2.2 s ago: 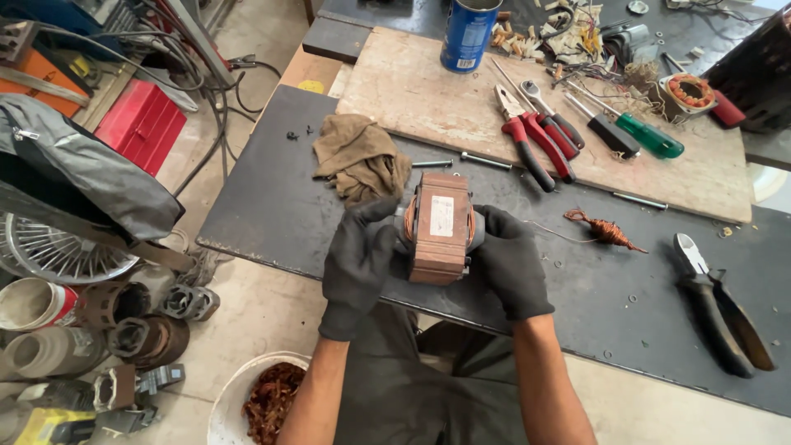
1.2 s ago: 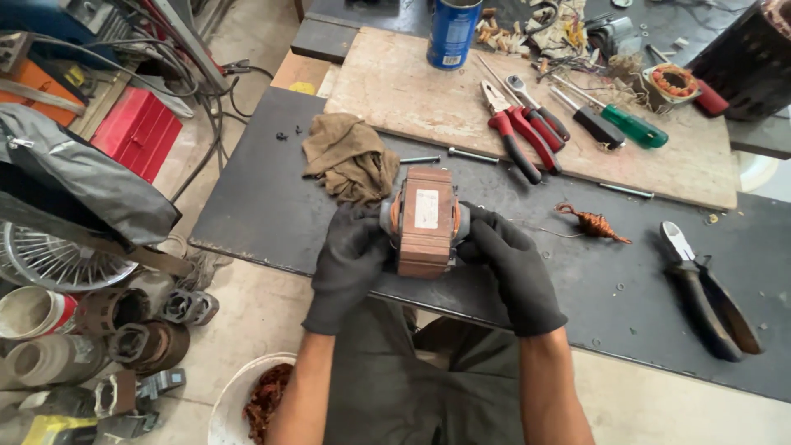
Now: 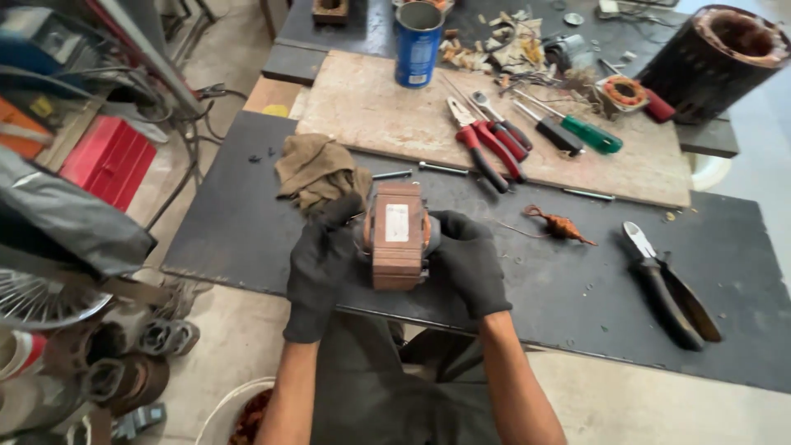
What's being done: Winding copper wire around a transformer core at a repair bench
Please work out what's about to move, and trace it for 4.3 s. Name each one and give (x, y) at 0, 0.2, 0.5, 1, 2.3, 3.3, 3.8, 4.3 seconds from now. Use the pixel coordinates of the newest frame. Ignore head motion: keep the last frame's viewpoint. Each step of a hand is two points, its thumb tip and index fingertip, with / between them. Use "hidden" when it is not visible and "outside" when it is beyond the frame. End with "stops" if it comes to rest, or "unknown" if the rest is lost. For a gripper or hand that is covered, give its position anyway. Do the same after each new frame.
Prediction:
left hand: (356, 205)/(352, 194) (358, 222)/(357, 200) (352, 225)/(354, 202) (368, 242)/(368, 212) (338, 215)/(345, 198) (350, 235)/(355, 211) (374, 257)/(367, 228) (358, 252)/(360, 226)
right hand: (412, 222)/(421, 211) (412, 230)/(415, 222) (415, 230)/(419, 216) (463, 217)/(464, 201) (424, 225)/(424, 212) (428, 226)/(421, 217) (478, 220)/(481, 196) (497, 248)/(503, 213)

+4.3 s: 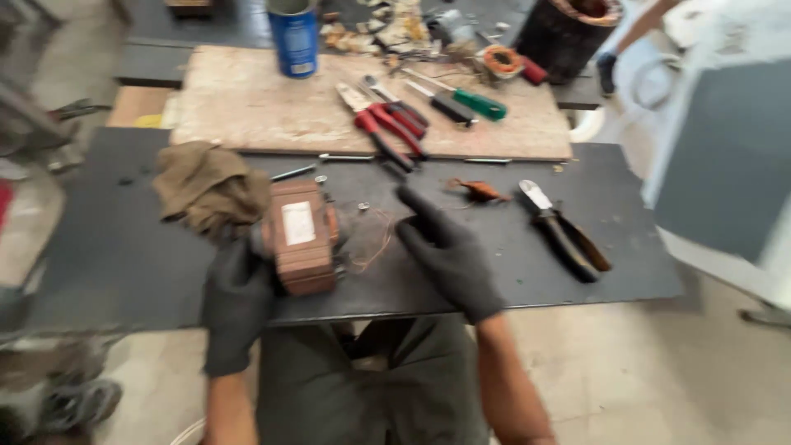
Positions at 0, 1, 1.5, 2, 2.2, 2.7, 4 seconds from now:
coiled copper wire bundle: (478, 190) hidden hidden hidden (580, 391) (437, 433) outside
brown transformer core with white label: (302, 236) (312, 269) stops
left hand: (268, 262)/(265, 233) (307, 367)/(296, 338) outside/(500, 420) outside/(269, 423) outside outside outside
right hand: (403, 227)/(403, 192) (715, 297)/(741, 318) unknown

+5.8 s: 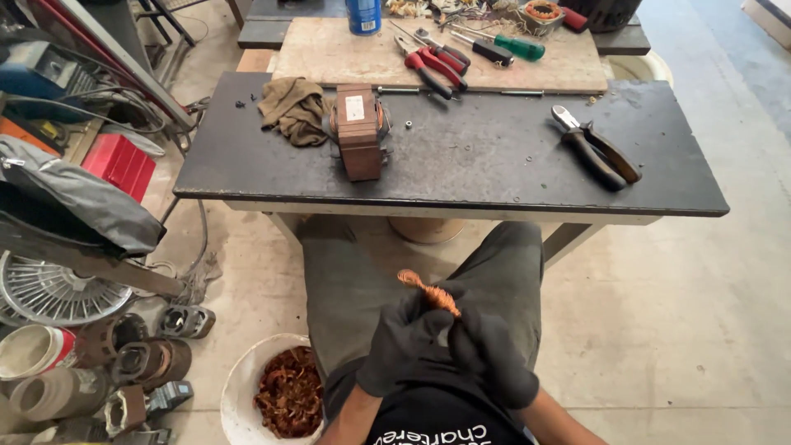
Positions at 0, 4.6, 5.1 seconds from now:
coiled copper wire bundle: (439, 297) (451, 308) (454, 305)
right hand: (466, 319)/(466, 345) (496, 371)/(490, 356) (487, 342)/(512, 354)

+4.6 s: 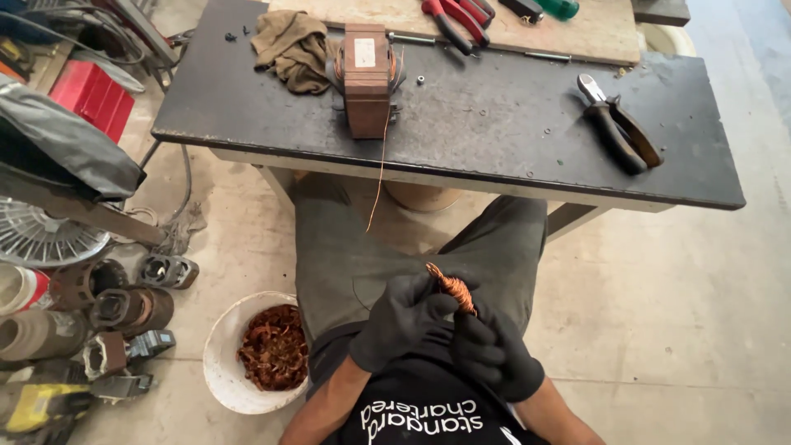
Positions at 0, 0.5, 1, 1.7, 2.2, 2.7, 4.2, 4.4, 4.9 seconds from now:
coiled copper wire bundle: (456, 290) (453, 283) (446, 275) (461, 267) (481, 225) (477, 180) (467, 80) (457, 55) (460, 44)
left hand: (454, 296)/(459, 294) (449, 295)/(461, 280) (446, 282)/(459, 267) (484, 274)/(463, 267) (498, 241)/(490, 215) (498, 194)/(486, 180) (469, 59)/(468, 35) (455, 47)/(461, 22) (463, 57)/(449, 27)
right hand: (499, 360)/(495, 343) (481, 319)/(504, 332) (473, 306)/(472, 291) (486, 279)/(487, 310) (491, 265)/(488, 262) (503, 214)/(494, 202) (481, 134)/(484, 145) (481, 92)/(478, 129) (450, 37)/(455, 12)

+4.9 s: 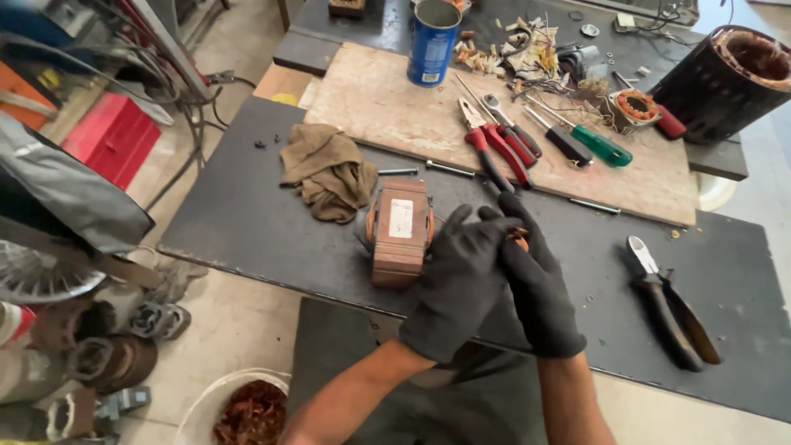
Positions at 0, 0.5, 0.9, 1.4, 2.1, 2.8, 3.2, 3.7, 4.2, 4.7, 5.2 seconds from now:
coiled copper wire bundle: (518, 239) (499, 226) (471, 224) (531, 236) (477, 216) (463, 233) (474, 232) (460, 214) (453, 214) (472, 228) (457, 216)
left hand: (520, 253)/(509, 222) (338, 222)/(327, 220) (361, 230)/(359, 217) (352, 217)/(351, 191) (355, 209)/(357, 191) (360, 232)/(363, 199) (362, 243)/(352, 191) (361, 223)/(353, 196) (358, 219)/(359, 202) (375, 242)/(377, 227) (334, 202)/(339, 189)
right hand: (510, 236)/(515, 194) (469, 223)/(484, 210) (448, 222)/(466, 208) (506, 235)/(519, 217) (455, 211)/(466, 199) (438, 228)/(447, 208) (448, 225)/(455, 207) (432, 213)/(436, 202) (425, 216)/(437, 208) (441, 225)/(450, 204) (426, 213)/(437, 202)

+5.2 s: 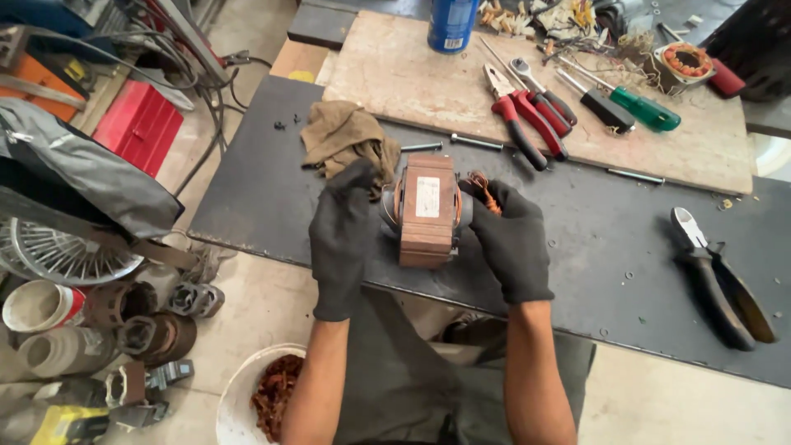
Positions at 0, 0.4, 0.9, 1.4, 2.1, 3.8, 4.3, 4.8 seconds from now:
coiled copper wire bundle: (487, 195) (479, 190) (480, 194) (500, 206) (482, 197) hidden hidden hidden
left hand: (359, 186)/(363, 172) (382, 190)/(388, 172) (388, 202)/(385, 192) (382, 228)/(390, 205) (385, 202)/(386, 173) (422, 391)/(415, 349) (566, 434)/(567, 430) (326, 346)/(313, 349)
right hand: (454, 193)/(465, 181) (454, 192)/(468, 179) (455, 200)/(463, 189) (467, 204)/(471, 185) (450, 194)/(465, 180) unknown

